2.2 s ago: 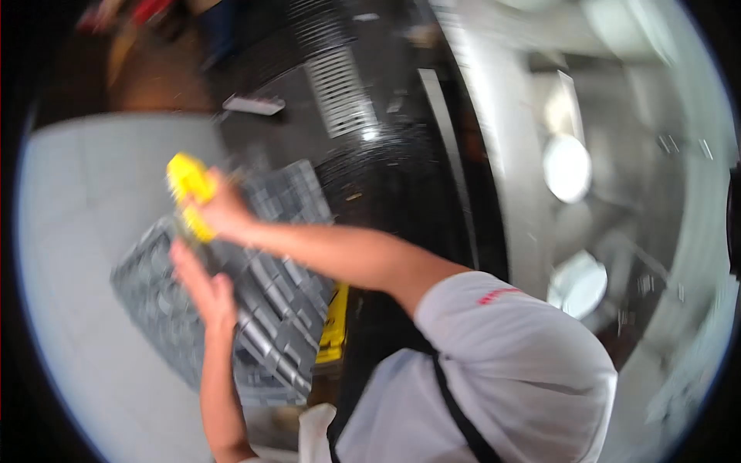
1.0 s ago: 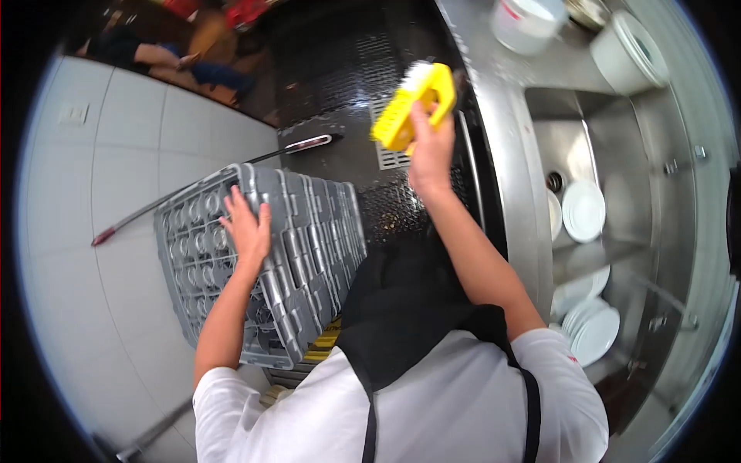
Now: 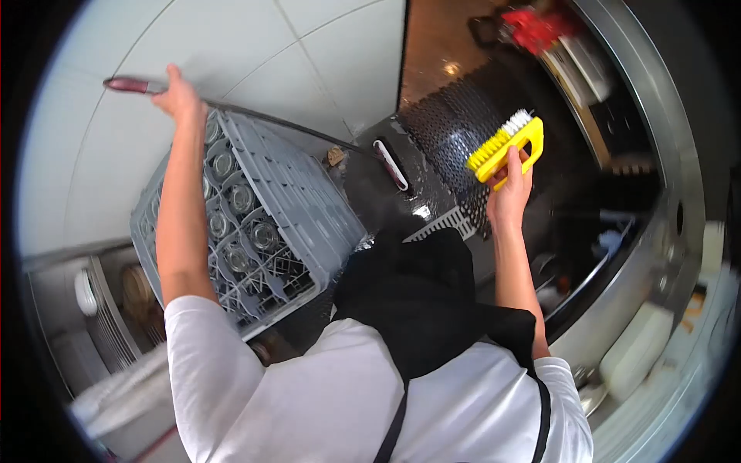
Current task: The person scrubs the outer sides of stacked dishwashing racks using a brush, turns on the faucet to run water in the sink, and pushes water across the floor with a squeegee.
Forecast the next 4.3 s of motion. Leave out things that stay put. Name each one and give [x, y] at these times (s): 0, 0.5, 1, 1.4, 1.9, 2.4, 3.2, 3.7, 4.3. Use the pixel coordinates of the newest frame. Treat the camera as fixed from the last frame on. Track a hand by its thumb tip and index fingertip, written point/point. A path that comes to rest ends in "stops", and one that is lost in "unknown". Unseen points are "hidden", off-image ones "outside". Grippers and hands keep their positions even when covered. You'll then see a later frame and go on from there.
yellow scrub brush: [506, 147] [425, 52] [389, 65] [359, 93] [315, 103] [316, 107] [170, 153] [221, 353] [521, 452]
long-handled floor broom with maroon tip: [261, 117] [251, 179] [309, 363] [232, 392] [182, 329] [176, 345] [187, 345] stops
left hand: [170, 63]/[162, 80] [266, 117]/[283, 128] [245, 375]/[275, 372] [189, 389]/[202, 391] [166, 332]/[169, 337] [163, 347]/[167, 356] [209, 332]/[209, 340] [255, 354]/[249, 354] [529, 447]/[522, 454]
right hand: [515, 150]/[513, 143] [429, 46]/[428, 48] [390, 60]/[388, 58] [358, 90]/[358, 89] [301, 99]/[315, 96] [302, 103]/[319, 92] [159, 160]/[171, 133] [229, 351]/[207, 343] [325, 251]/[309, 253]

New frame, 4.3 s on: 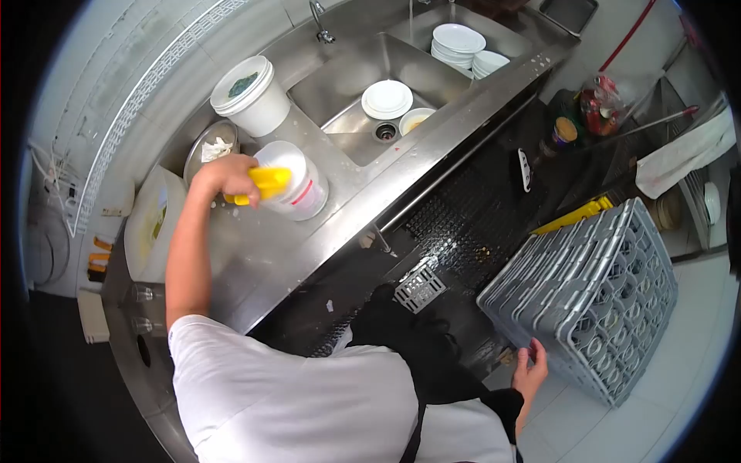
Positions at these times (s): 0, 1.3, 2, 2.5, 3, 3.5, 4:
yellow scrub brush: [262, 183] [506, 386] [575, 378] [567, 365] [564, 374] [576, 375] [596, 402]
left hand: [258, 201]/[258, 174] [496, 397]/[520, 365] [572, 363]/[592, 354] [567, 359]/[592, 354] [576, 361]/[603, 342] [575, 354]/[594, 359] [576, 349]/[591, 351]
right hand: [523, 350]/[535, 340] [492, 404]/[516, 384] [570, 368]/[581, 384] [563, 364]/[572, 375] [563, 367]/[567, 381] [574, 370]/[579, 383] [599, 398]/[597, 406]

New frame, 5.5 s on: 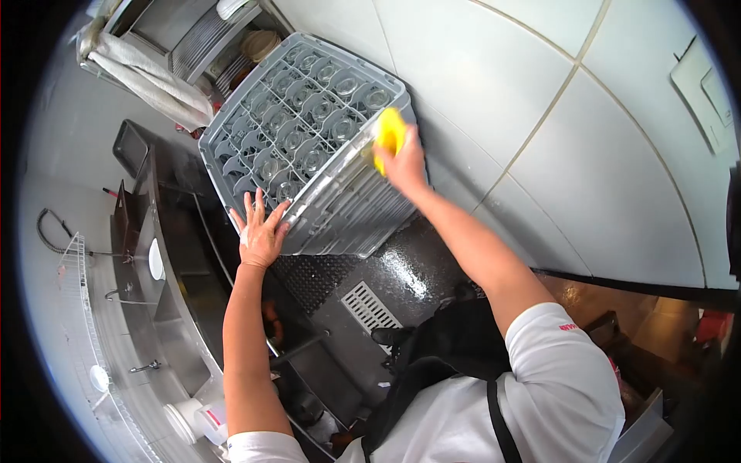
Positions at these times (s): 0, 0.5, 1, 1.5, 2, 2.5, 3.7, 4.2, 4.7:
yellow scrub brush: [388, 138] [389, 140] [382, 150] [389, 144] [338, 202] [351, 189] [334, 219] [343, 214] [366, 191]
left hand: [284, 224]/[284, 201] [285, 225]/[283, 202] [285, 225]/[278, 196] [286, 224]/[272, 197] stops
right hand: [376, 144]/[399, 128] [378, 138]/[404, 133] [370, 150]/[395, 144] [378, 143]/[401, 139] [332, 207]/[352, 192] [342, 186]/[364, 177] [324, 218]/[346, 208] [333, 213]/[353, 205] [355, 187]/[374, 186]

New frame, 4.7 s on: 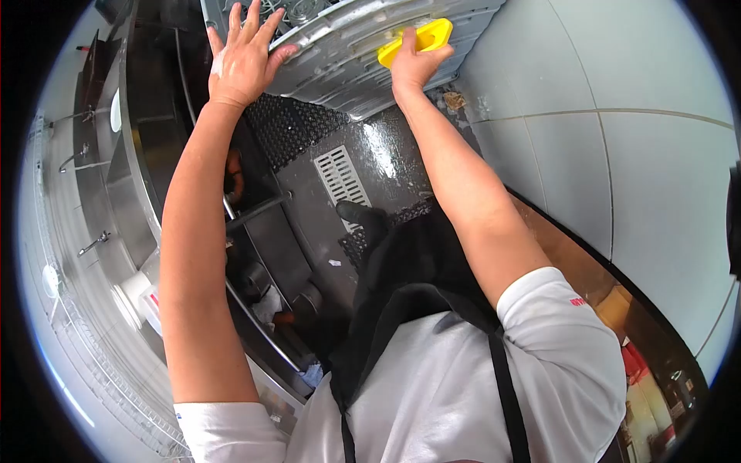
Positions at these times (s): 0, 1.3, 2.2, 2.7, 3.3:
yellow scrub brush: [415, 42] [415, 28] [364, 40] [290, 122] [271, 93]
right hand: [403, 32]/[426, 41] outside/[472, 9] [356, 27]/[382, 39] [339, 119]/[311, 99] [329, 138]/[346, 123]

